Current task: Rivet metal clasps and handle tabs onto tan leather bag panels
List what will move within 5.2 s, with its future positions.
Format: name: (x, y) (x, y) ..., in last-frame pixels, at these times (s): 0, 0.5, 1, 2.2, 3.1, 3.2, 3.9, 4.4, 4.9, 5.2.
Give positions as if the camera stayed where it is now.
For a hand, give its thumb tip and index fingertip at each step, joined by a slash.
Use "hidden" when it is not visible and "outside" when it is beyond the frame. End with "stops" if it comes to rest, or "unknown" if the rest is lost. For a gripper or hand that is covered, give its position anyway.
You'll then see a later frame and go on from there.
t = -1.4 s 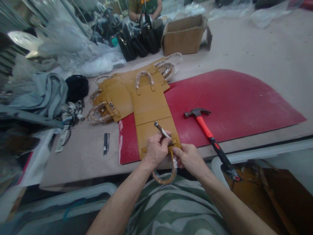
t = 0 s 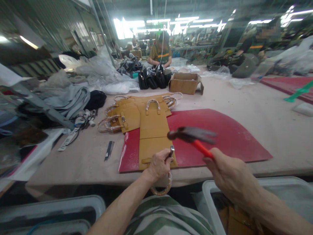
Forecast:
red and black claw hammer: (215, 160) (216, 154) (203, 155) (199, 151) stops
two-pronged metal punch: (171, 152) (170, 152) (171, 152) (94, 153) stops
flat dark metal chisel punch: (108, 151) (108, 151) (108, 151) (108, 151) (108, 151) (108, 151) (108, 151) (108, 147) (105, 147) (116, 145)
left hand: (171, 158)/(173, 158) (171, 158)/(173, 157) (172, 158)/(174, 158) (148, 163)/(149, 164) (143, 168)/(149, 166) (143, 167)/(149, 165) (136, 158)/(142, 152) (108, 149)/(106, 150) (105, 151)/(104, 153) (119, 144)/(115, 143)
right hand: (208, 152)/(217, 163) (206, 155)/(215, 166) (183, 153)/(181, 146) (170, 161)/(166, 160) (172, 165)/(165, 162) (173, 165)/(165, 159) (173, 159)/(166, 150) (173, 161)/(166, 153) stops

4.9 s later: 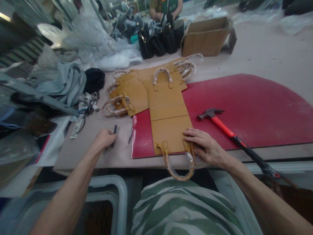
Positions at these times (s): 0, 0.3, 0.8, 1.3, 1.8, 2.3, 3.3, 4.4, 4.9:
red and black claw hammer: (233, 136) (233, 136) (233, 136) (233, 136) (233, 136) (234, 138) (248, 148) (199, 133) (198, 134)
flat dark metal chisel punch: (114, 134) (124, 133) (162, 138) (164, 141) (167, 141) (172, 138) (172, 138) (161, 139) (169, 139)
left hand: (116, 137)/(114, 140) (127, 132)/(124, 131) (166, 140)/(165, 137) (166, 142)/(166, 139) (169, 142)/(172, 141) (171, 142)/(175, 140) (172, 143)/(175, 139) (167, 142)/(169, 139) (173, 141)/(175, 139)
right hand: (194, 148)/(184, 140) (194, 147)/(185, 140) (194, 147)/(185, 140) (194, 147)/(186, 140) (195, 149)/(185, 140) (232, 139)/(233, 141) (227, 155)/(240, 161) (190, 135)/(196, 136) (190, 135)/(196, 136)

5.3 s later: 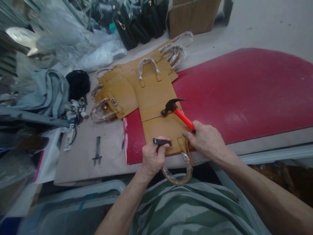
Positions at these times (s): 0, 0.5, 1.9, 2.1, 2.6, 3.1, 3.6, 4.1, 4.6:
red and black claw hammer: (194, 130) (194, 130) (270, 153) (248, 135) (225, 128) stops
flat dark metal chisel punch: (162, 142) (167, 145) (162, 147) (161, 148) (165, 150) (97, 139) (93, 148) stops
thin round metal punch: (123, 142) (123, 142) (123, 142) (123, 142) (123, 142) (123, 142) (122, 135) (120, 140) (161, 140)
left hand: (166, 144)/(168, 141) (169, 143)/(171, 141) (171, 142)/(173, 141) (171, 142)/(173, 142) (173, 143)/(174, 143) (112, 137)/(113, 139) (123, 136)/(124, 137) (125, 135)/(121, 134) (167, 136)/(163, 135)
right hand: (186, 132)/(193, 131) (186, 132)/(193, 131) (240, 165)/(259, 173) (234, 139)/(249, 149) (187, 142)/(185, 131) (180, 147)/(176, 134) stops

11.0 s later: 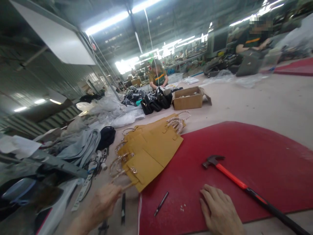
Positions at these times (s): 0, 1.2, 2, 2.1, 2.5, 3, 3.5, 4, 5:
two-pronged metal punch: (104, 228) (104, 228) (104, 228) (104, 228) (101, 209) (108, 204) (149, 195) (148, 195) (154, 198)
thin round metal punch: (161, 204) hidden (129, 194) (128, 193) (128, 199) stops
tan leather bag panel with handles: (156, 152) (169, 164) stops
left hand: (117, 190)/(125, 190) (154, 204)/(157, 200) (128, 204)/(129, 205) (127, 202)/(128, 202) (109, 210)/(104, 212) (116, 209)/(115, 210) (159, 200)/(159, 195) (159, 201)/(159, 199) (164, 206)/(164, 202)
right hand: (204, 198)/(200, 192) (204, 207)/(197, 191) (195, 200)/(190, 190) (187, 202)/(185, 190) (183, 204)/(180, 191) (185, 207)/(179, 192) (185, 206)/(180, 192) (184, 206)/(181, 192) outside/(214, 217)

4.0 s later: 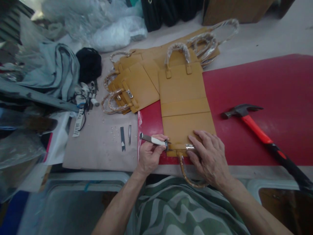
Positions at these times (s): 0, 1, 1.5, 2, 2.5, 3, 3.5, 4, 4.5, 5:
two-pronged metal punch: (154, 140) (160, 144) (164, 159) (159, 164) (157, 166) (158, 160) (164, 158) (160, 170) (160, 165) (163, 154)
tan leather bag panel with handles: (185, 108) (185, 108) (194, 124) (194, 125) (193, 115) (191, 116) (187, 119) (186, 121) (184, 117) hidden
left hand: (165, 144)/(165, 142) (170, 148)/(170, 144) (174, 156)/(173, 153) (171, 153)/(170, 149) (169, 154)/(167, 149) (170, 153)/(168, 149) (171, 152)/(171, 148) (170, 157)/(170, 154) (169, 155)/(170, 153) (169, 148)/(172, 146)
right hand: (191, 149)/(189, 138) (217, 177)/(220, 160) (196, 190)/(189, 181) (186, 175)/(184, 178) (186, 170)/(187, 175) (184, 168)/(186, 173) (181, 169)/(179, 175) (183, 173)/(181, 176) (179, 168)/(178, 173) unknown

